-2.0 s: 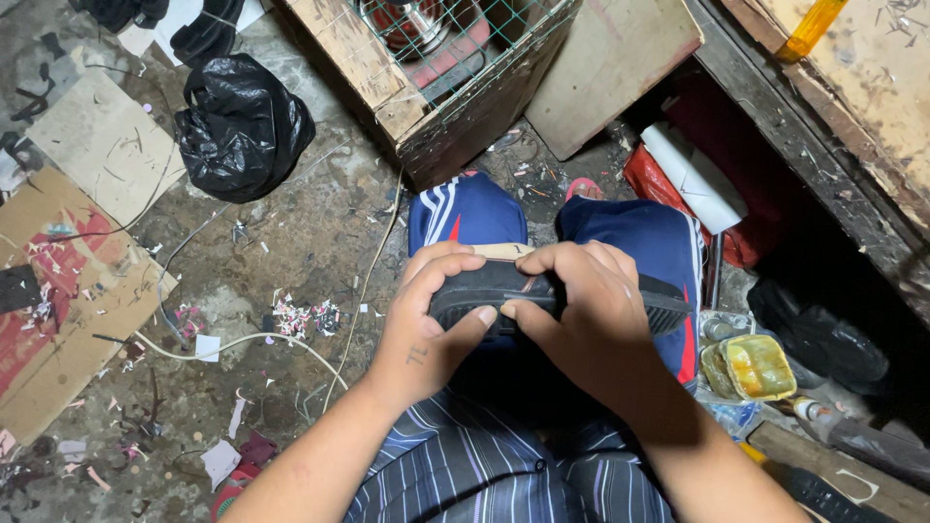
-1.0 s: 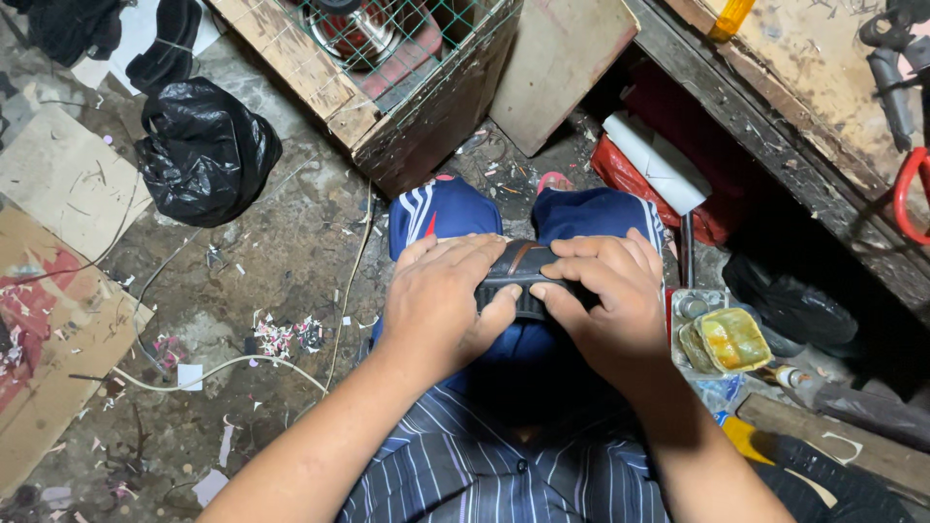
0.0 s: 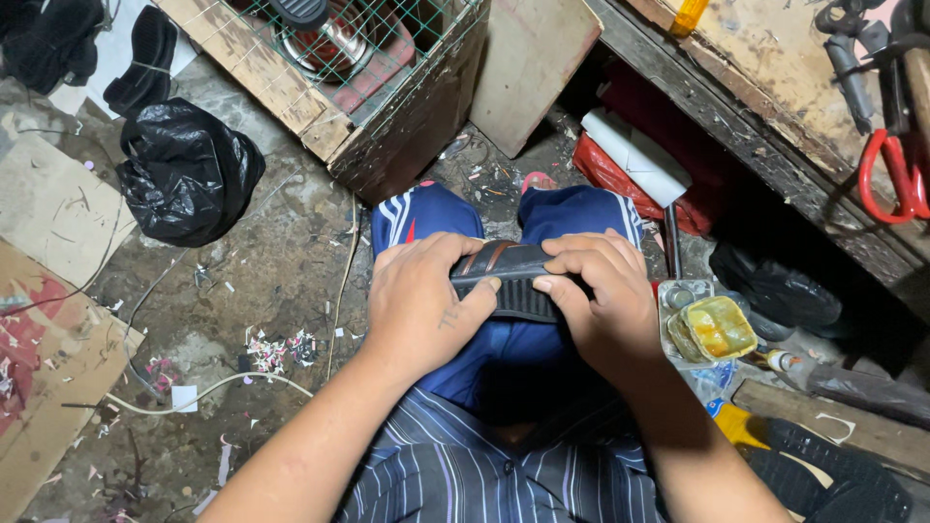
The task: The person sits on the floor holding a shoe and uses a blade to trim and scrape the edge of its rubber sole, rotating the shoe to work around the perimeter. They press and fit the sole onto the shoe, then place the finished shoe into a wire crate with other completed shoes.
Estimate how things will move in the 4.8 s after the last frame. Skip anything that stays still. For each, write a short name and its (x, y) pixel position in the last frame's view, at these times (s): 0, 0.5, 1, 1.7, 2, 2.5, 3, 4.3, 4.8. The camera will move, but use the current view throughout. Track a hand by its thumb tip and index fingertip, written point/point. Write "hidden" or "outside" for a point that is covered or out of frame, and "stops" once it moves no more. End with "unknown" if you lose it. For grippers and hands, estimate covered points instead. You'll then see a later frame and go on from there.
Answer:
black shoe with brown strap and ribbed sole: (509, 279) (512, 283) (514, 286) (509, 296) (510, 296) (508, 298) (515, 284) (488, 293) (485, 297)
left hand: (492, 286)/(477, 251) (514, 299)/(496, 250) (509, 299)/(496, 251) (557, 311)/(545, 255) (559, 306)/(543, 260) (557, 311)/(541, 267) (562, 283)/(540, 241) (495, 315)/(480, 294) (500, 315)/(483, 290)
right hand: (540, 283)/(554, 268) (538, 291)/(556, 264) (565, 291)/(583, 274) (573, 303)/(599, 270) (578, 307)/(595, 288) (594, 322)/(614, 300) (586, 321)/(656, 252) (518, 313)/(534, 294) (517, 309)/(532, 290)

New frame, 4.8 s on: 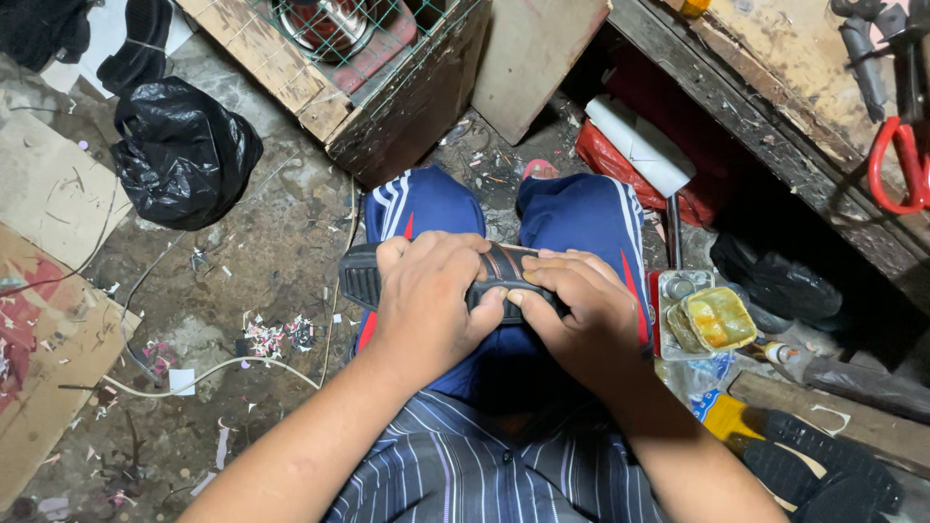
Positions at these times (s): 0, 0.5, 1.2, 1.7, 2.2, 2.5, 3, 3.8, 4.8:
left hand: (498, 300)/(481, 274) (499, 300)/(513, 255) (521, 303)/(516, 266) (524, 300)/(514, 274) (532, 316)/(515, 277) (540, 310)/(511, 278) (539, 314)/(516, 272) (533, 327)/(509, 283) (451, 291)/(441, 252)
right hand: (516, 295)/(532, 276) (546, 321)/(570, 265) (540, 311)/(558, 286) (553, 318)/(575, 273) (557, 312)/(576, 291) (555, 310)/(579, 280) (557, 318)/(577, 284) (560, 337)/(562, 267) (492, 298)/(499, 265)

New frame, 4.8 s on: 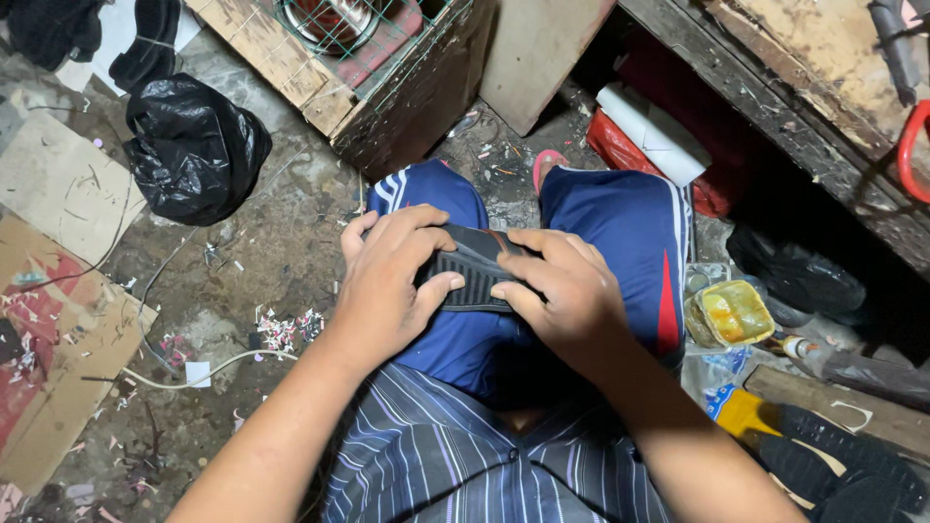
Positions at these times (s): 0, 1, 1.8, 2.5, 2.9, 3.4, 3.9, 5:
black shoe with brown strap and ribbed sole: (480, 272) (485, 283) (476, 291) (480, 289) (478, 299) (485, 303) (485, 282) (588, 274)
left hand: (457, 286)/(446, 246) (456, 282)/(442, 259) (459, 289)/(442, 253) (430, 287)/(416, 268) (429, 297)/(414, 261) (431, 295)/(417, 256) (481, 310)/(452, 221) (623, 311)/(622, 198)
right hand: (499, 293)/(506, 259) (494, 290)/(502, 260) (473, 290)/(491, 254) (456, 297)/(463, 264) (452, 298)/(473, 260) (451, 300)/(448, 264) (542, 290)/(526, 226) (630, 279)/(645, 237)

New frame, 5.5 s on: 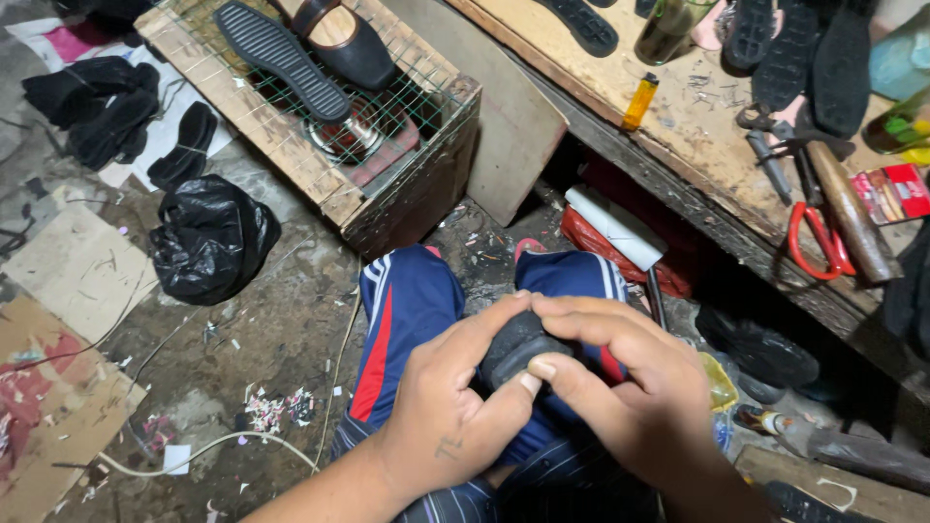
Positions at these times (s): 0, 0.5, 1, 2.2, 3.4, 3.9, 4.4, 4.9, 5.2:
black shoe with brown strap and ribbed sole: (520, 353) (485, 358) (466, 359) (469, 366) (466, 363) (465, 362) (466, 367) (467, 371) (499, 316)
left hand: (525, 378)/(520, 299) (485, 366)/(473, 298) (443, 370)/(460, 324) (428, 383)/(439, 346) (420, 369)/(416, 342) (411, 366)/(404, 342) (430, 380)/(420, 355) (431, 401)/(413, 332) (516, 408)/(457, 273)
right hand: (544, 369)/(551, 328) (509, 363)/(519, 337) (468, 377)/(476, 353) (448, 385)/(471, 366) (442, 376)/(464, 339) (450, 379)/(460, 347) (454, 382)/(456, 342) (435, 393)/(438, 342) (541, 284)/(531, 252)

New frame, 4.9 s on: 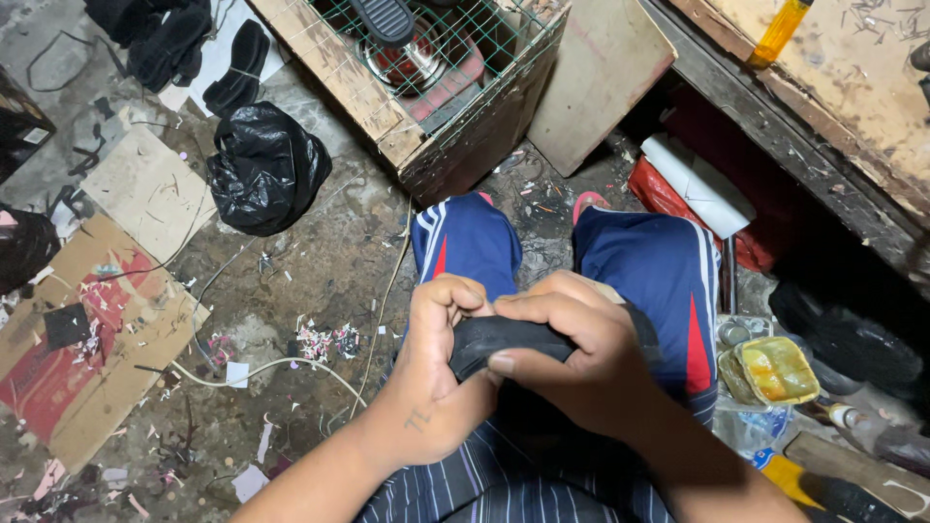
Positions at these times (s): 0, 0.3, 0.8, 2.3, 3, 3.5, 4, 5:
black shoe with brown strap and ribbed sole: (535, 343) (581, 287) (572, 298) (583, 342) (571, 287) (562, 258) (540, 289) (523, 320)
cobbler's hammer with wooden handle: hidden hidden outside outside outside outside outside (767, 352)
left hand: (491, 368)/(478, 293) (591, 392)/(538, 233) (574, 335)/(628, 262) (617, 390)/(626, 319) (523, 292)/(517, 216) (500, 269)/(462, 185) (473, 286)/(474, 220) (480, 247)/(529, 219)
right hand: (497, 362)/(505, 307) (637, 254)/(626, 213) (671, 316)/(684, 279) (640, 380)/(684, 336) (686, 264)/(684, 251) (675, 244)/(666, 275) (666, 307)/(660, 314) (796, 302)/(770, 315)

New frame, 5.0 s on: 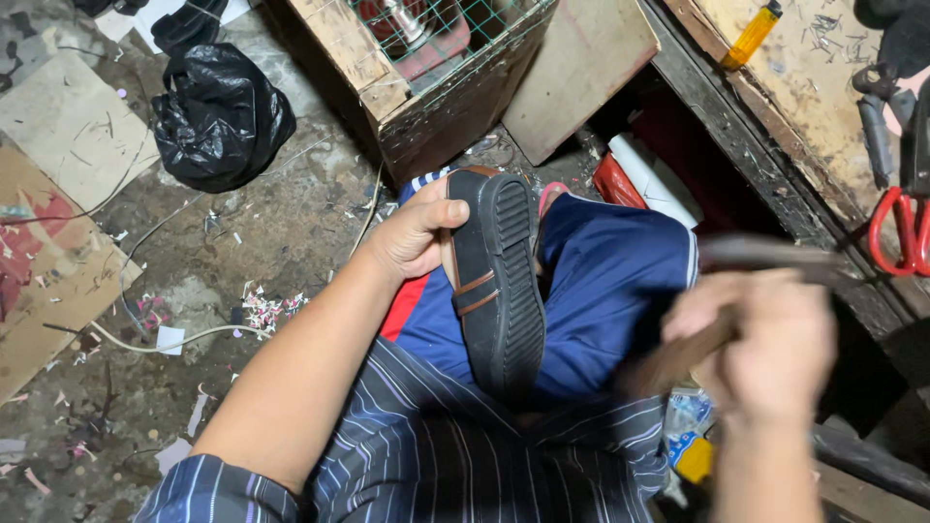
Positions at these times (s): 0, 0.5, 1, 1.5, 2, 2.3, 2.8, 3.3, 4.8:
black shoe with brown strap and ribbed sole: (496, 283) (488, 281) (482, 279) (480, 278) (488, 263) (484, 273) (487, 274) (489, 259) (500, 268)
cobbler's hammer with wooden handle: (715, 323) (590, 322) (583, 319) (580, 322) (589, 320) (589, 323) (594, 299) (597, 264) (626, 270)
left hand: (462, 205)/(509, 186) (471, 210)/(516, 190) (469, 205)/(495, 184) (468, 205)/(495, 184) (480, 183)/(485, 170) (493, 191)/(500, 180) (501, 203)/(502, 193) (499, 194)/(500, 178) (506, 214)/(528, 193)
right hand: (742, 281)/(718, 293) (554, 289)/(558, 308) (544, 282)/(548, 310) (543, 298)/(546, 309) (563, 275)/(561, 296) (555, 294)/(551, 306) (564, 265)/(564, 278) (556, 240)/(560, 255) (565, 252)/(591, 261)

